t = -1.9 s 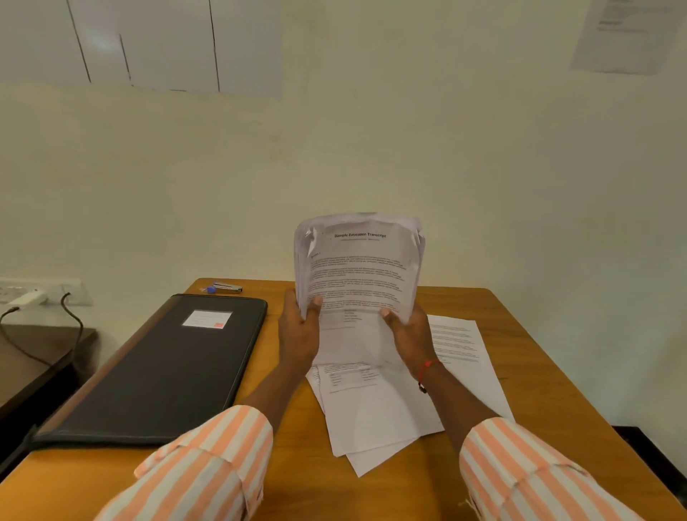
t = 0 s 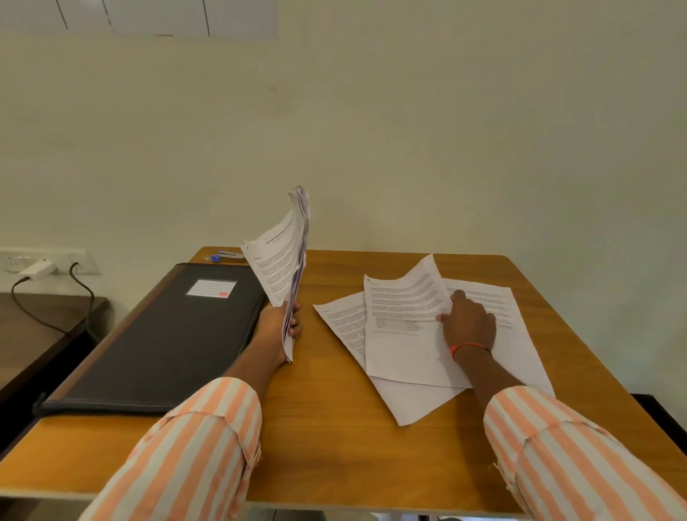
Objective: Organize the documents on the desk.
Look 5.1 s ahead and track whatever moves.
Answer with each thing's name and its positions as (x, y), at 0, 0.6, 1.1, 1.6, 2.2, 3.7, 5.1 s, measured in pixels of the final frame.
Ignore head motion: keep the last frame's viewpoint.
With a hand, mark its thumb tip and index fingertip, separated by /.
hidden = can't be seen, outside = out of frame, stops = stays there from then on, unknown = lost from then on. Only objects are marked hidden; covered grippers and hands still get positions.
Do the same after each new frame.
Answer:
stack of printed papers: (284, 269) (313, 272) (348, 274) (316, 259) (340, 286) (361, 276) (351, 291)
printed paper sheet: (370, 360) (350, 318) (368, 348) (359, 325) (376, 330) hidden hidden
printed paper sheet: (413, 328) (482, 341) (482, 341) (482, 341) (482, 341) (482, 341) (423, 338)
left hand: (289, 303)/(294, 311) (304, 295)/(305, 299) (327, 298)/(330, 308) (303, 288)/(304, 290) (303, 289)/(305, 288) (313, 271)/(315, 266) (320, 296)/(325, 297)
right hand: (445, 314)/(455, 305) (339, 335)/(344, 333) (334, 319)/(335, 306) (384, 307)/(401, 292) (399, 297)/(393, 295) (392, 281)/(397, 270) (433, 316)/(460, 312)

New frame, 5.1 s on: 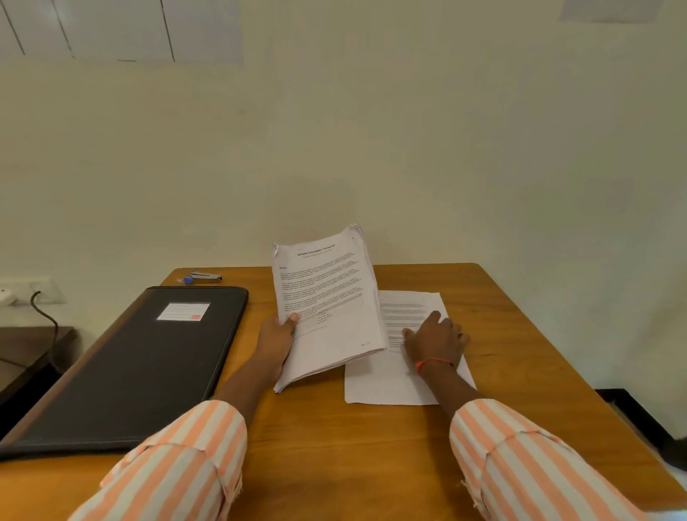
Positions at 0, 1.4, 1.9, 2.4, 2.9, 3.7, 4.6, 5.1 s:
stack of printed papers: (326, 306) (345, 325) (290, 284) (310, 313) (324, 321) (348, 289) (340, 285) (296, 300)
printed paper sheet: (399, 349) (482, 271) (412, 313) (409, 313) (400, 326) hidden hidden hidden
printed paper sheet: (339, 402) (339, 402) (339, 402) (339, 402) (339, 402) (339, 402) (339, 402) (354, 352)
left hand: (295, 314)/(300, 314) (309, 322)/(312, 321) (272, 311)/(275, 307) (275, 324)/(278, 320) (287, 322)/(291, 317) (292, 287)/(295, 282) (295, 293)/(294, 286) (262, 319)/(261, 310)
right hand: (408, 327)/(434, 321) (523, 293)/(522, 293) (462, 310)/(459, 310) (449, 312)/(447, 311) (421, 311)/(419, 311) (388, 293)/(393, 281) (384, 290)/(376, 294) (382, 338)/(403, 334)

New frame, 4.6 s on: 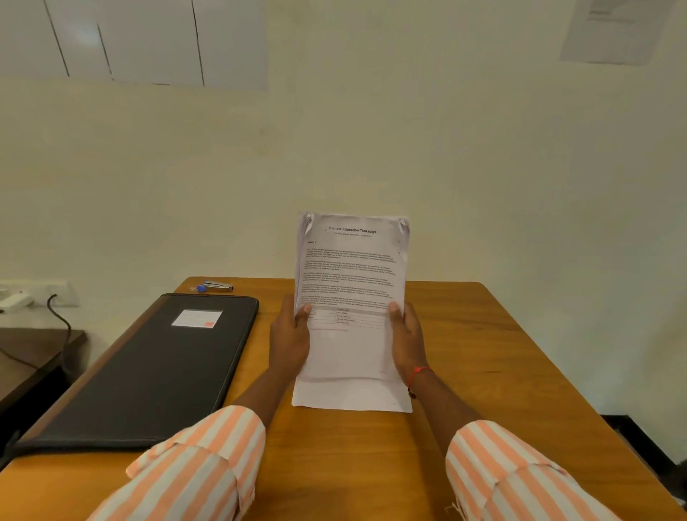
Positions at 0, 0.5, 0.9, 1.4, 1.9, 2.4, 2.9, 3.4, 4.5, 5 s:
stack of printed papers: (350, 298) (306, 311) (301, 308) (305, 311) (338, 334) (343, 331) (350, 311) (351, 306) (332, 315) (347, 392)
printed paper sheet: (352, 393) (366, 360) (374, 328) (384, 317) (390, 330) hidden hidden hidden hidden hidden
left hand: (307, 303)/(306, 297) (273, 328)/(272, 320) (273, 328)/(275, 320) (277, 328)/(278, 319) (297, 332)/(299, 324) (298, 325)/(293, 320) (306, 287)/(302, 285) (298, 289)/(300, 290) (291, 287)/(287, 291) (301, 333)/(303, 329)
right hand: (392, 304)/(384, 308) (388, 352)/(408, 349) (416, 336)/(417, 333) (423, 334)/(427, 330) (387, 332)/(392, 327) (376, 326)/(378, 325) (381, 304)/(397, 295) (385, 307)/(391, 293) (368, 339)/(368, 323) (374, 337)/(379, 342)

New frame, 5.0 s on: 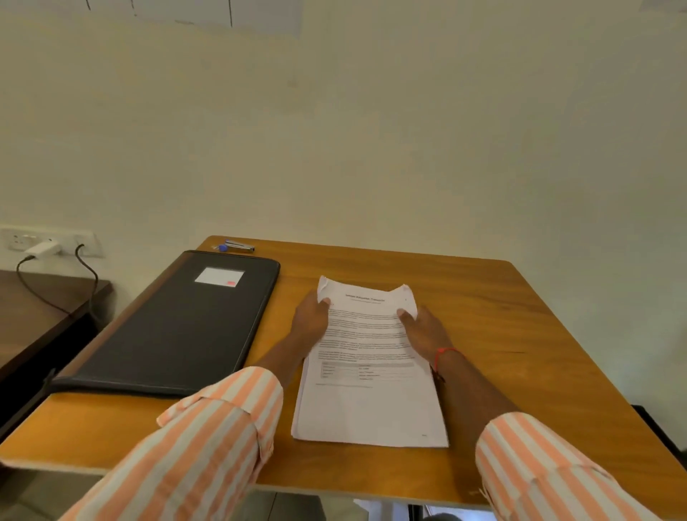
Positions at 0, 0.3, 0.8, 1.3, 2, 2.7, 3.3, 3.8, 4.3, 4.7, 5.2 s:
stack of printed papers: (367, 360) (362, 361) (364, 358) (365, 361) (360, 318) (375, 288) (381, 265) (375, 260) (363, 296) (359, 300) (358, 324)
left hand: (324, 299)/(326, 295) (314, 285)/(319, 295) (315, 274)/(323, 290) (320, 275)/(327, 282) (309, 267)/(311, 272) (330, 298)/(329, 290) (333, 302)/(329, 294) (330, 304)/(323, 293) (320, 322)/(316, 312) (323, 343)/(311, 345) (314, 285)/(310, 290)
right hand: (399, 308)/(402, 313) (399, 312)/(397, 312) (400, 309)/(393, 304) (414, 291)/(410, 307) (398, 302)/(393, 302) (412, 308)/(409, 301) (409, 310)/(413, 294) (413, 310)/(418, 303) (408, 342)/(404, 342) (408, 345)/(406, 342) (419, 368)/(413, 367)

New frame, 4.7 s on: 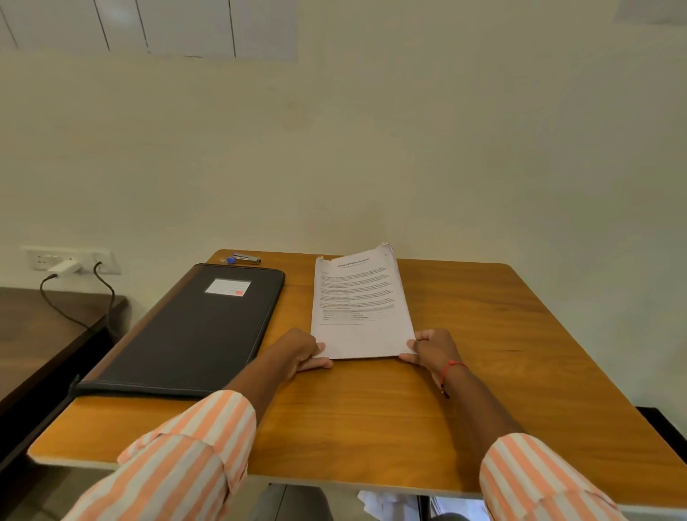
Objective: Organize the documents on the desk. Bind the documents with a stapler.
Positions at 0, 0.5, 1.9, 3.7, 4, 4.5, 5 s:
stack of printed papers: (360, 304) (358, 327) (366, 366) (374, 372) (377, 370) (364, 365) (361, 351)
small blue and silver stapler: (243, 259) (243, 259) (243, 259) (296, 244) (337, 272) (339, 297) (375, 283)
left hand: (326, 346)/(315, 348) (316, 291)/(313, 297) (331, 316)/(336, 309) (325, 308)/(320, 297) (329, 309)/(314, 293) (322, 304)/(316, 292) (326, 293)/(325, 284)
right hand: (408, 345)/(405, 343) (418, 367)/(412, 367) (374, 304)/(375, 295) (302, 246)/(302, 252) (341, 276)/(343, 279) (342, 307)/(343, 293) (375, 285)/(385, 285)

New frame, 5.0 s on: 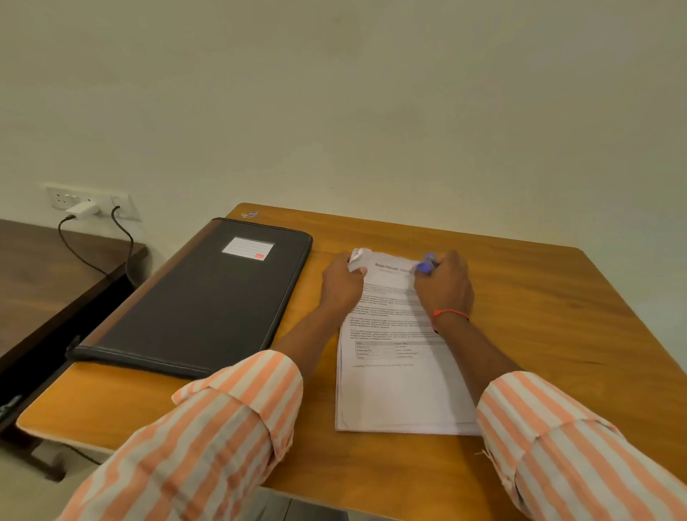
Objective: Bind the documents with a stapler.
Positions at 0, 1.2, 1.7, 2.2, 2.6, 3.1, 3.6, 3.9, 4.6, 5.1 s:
stack of printed papers: (397, 342) (429, 237) (396, 329) (394, 367) (398, 371) stops
small blue and silver stapler: (427, 265) (516, 251) (482, 305) (407, 270) (372, 260) (368, 264) (371, 256) (368, 253) (360, 271) (366, 272)
left hand: (360, 267)/(360, 256) (384, 207)/(366, 201) (357, 229)/(352, 227) (358, 270)/(359, 266) (358, 268)/(366, 274) (358, 269)/(366, 272) (359, 269)/(366, 278) (359, 268)/(366, 272) (354, 270)/(363, 275) (351, 273)/(353, 274)
right hand: (421, 263)/(433, 265) (472, 240)/(479, 247) (446, 310)/(454, 302) (388, 277)/(399, 270) (365, 272)/(377, 254) (363, 276)/(369, 254) (372, 260)/(379, 248) (362, 260)/(375, 255) (360, 277)/(362, 256) (366, 280)/(366, 263)

